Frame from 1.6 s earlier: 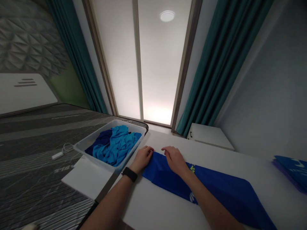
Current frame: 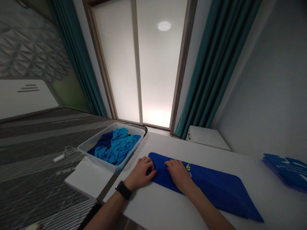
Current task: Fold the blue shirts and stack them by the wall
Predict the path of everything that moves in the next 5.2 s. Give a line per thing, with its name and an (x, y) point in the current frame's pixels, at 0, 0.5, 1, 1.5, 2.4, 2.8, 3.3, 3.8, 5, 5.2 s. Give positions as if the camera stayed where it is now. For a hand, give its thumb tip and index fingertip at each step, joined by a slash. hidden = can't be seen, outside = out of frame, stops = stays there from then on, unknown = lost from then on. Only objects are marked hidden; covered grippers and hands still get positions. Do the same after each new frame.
royal blue shirt with printed logos: (193, 181) (192, 180) (191, 179) (189, 179) (188, 178) (189, 178) (188, 177) (187, 178) (186, 175) (185, 175)
left hand: (156, 171)/(153, 173) (156, 164)/(157, 167) (168, 162)/(169, 165) (170, 169)/(166, 170) (166, 168)/(164, 170) (166, 168)/(168, 169) (222, 209)/(223, 192) (181, 183)/(184, 169) (234, 198)/(231, 194) (232, 198)/(228, 195)
right hand: (170, 167)/(165, 166) (192, 165)/(187, 164) (233, 178)/(226, 178) (218, 188)/(222, 192) (219, 187)/(222, 191) (219, 186)/(219, 188) (222, 184)/(216, 184) (223, 185)/(216, 184) (239, 180)/(232, 179) (240, 182)/(231, 176)

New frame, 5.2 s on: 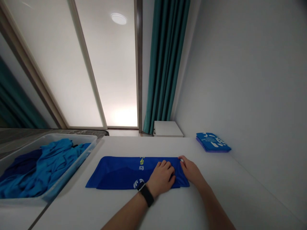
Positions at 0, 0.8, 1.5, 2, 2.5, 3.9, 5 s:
left hand: (175, 177)/(173, 175) (179, 180)/(175, 175) (175, 179)/(175, 177) (174, 177)/(176, 174) (152, 178)/(158, 167) (124, 171)/(127, 159) (119, 174)/(120, 161)
right hand: (181, 161)/(177, 159) (186, 173)/(180, 170) (183, 173)/(181, 171) (185, 173)/(181, 171) (175, 171)/(171, 162) (150, 172)/(150, 160) (160, 165)/(161, 155)

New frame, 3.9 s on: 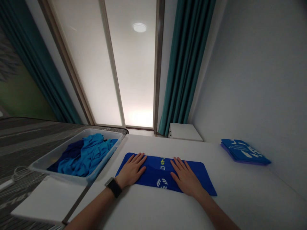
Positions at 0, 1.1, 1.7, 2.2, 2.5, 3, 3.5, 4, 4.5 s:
left hand: (146, 167)/(148, 157) (142, 169)/(142, 157) (153, 185)/(165, 171) (155, 187)/(168, 174) (153, 187)/(165, 174) (166, 192)/(170, 171) (160, 187)/(168, 171) (167, 183)/(167, 166) (162, 151)/(165, 143)
right hand: (171, 172)/(170, 160) (181, 167)/(181, 157) (174, 174)/(181, 163) (177, 167)/(183, 158) (174, 166)/(179, 157) (172, 156)/(170, 148) (164, 158)/(170, 150) (161, 156)/(162, 147) (162, 165)/(167, 155)

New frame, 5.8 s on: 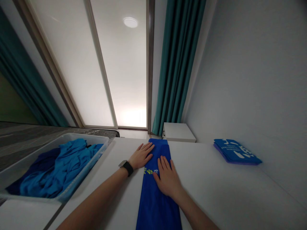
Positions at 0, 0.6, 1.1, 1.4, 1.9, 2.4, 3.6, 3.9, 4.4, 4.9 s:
royal blue shirt with printed logos: (157, 176) (159, 179) (159, 179) (159, 183) (159, 185) (160, 187) (160, 187) (160, 185) (161, 175) (161, 173)
left hand: (153, 155)/(156, 146) (151, 184)/(155, 165) (154, 201)/(162, 183) outside outside outside (152, 224)/(152, 223) (153, 206)/(153, 207) (151, 173)/(151, 167) (149, 171)/(151, 167)
right hand: (154, 171)/(159, 159) (156, 170)/(160, 157) (169, 212)/(163, 204) outside outside outside (176, 213)/(173, 213) (175, 224)/(172, 205) (171, 180)/(167, 167) (173, 175)/(166, 164)

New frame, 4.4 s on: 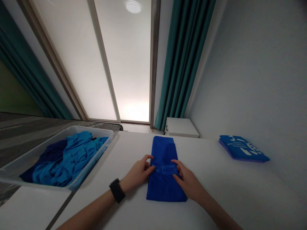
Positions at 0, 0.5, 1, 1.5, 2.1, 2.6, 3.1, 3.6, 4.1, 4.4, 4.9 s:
left hand: (156, 167)/(155, 161) (153, 165)/(155, 161) (152, 163)/(154, 160) (152, 161)/(153, 161) (152, 161)/(155, 156) (151, 165)/(153, 163) (151, 163)/(151, 167) (146, 175)/(146, 176) (151, 190)/(152, 182) (148, 194)/(151, 196) (144, 188)/(148, 180)
right hand: (175, 174)/(171, 161) (177, 169)/(170, 159) (175, 166)/(168, 159) (174, 163)/(170, 158) (176, 162)/(171, 159) (174, 168)/(171, 168) (173, 166)/(172, 168) (162, 173)/(157, 167) (156, 184)/(149, 174) (156, 188)/(149, 173) (155, 188)/(150, 170)

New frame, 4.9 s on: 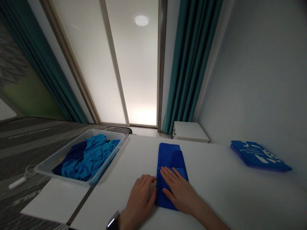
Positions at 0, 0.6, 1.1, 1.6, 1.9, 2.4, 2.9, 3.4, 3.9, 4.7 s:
royal blue shirt with printed logos: (172, 173) (172, 173) (172, 174) (172, 174) (172, 174) (172, 175) (172, 175) (172, 175) (172, 174) (173, 184)
left hand: (154, 188)/(157, 182) (170, 192)/(173, 174) (159, 164)/(162, 164) (159, 165)/(162, 167) (158, 164)/(163, 166) (160, 164)/(162, 167) (160, 165)/(162, 167) (164, 179)/(170, 169) (166, 191)/(173, 175) (167, 209)/(174, 187)
right hand: (164, 190)/(159, 172) (174, 191)/(176, 173) (185, 170)/(181, 166) (189, 170)/(190, 176) (189, 175)/(191, 188) (190, 194)/(193, 206) (190, 194)/(192, 206) (189, 193)/(183, 185) (175, 191)/(172, 173) (175, 206)/(173, 184)

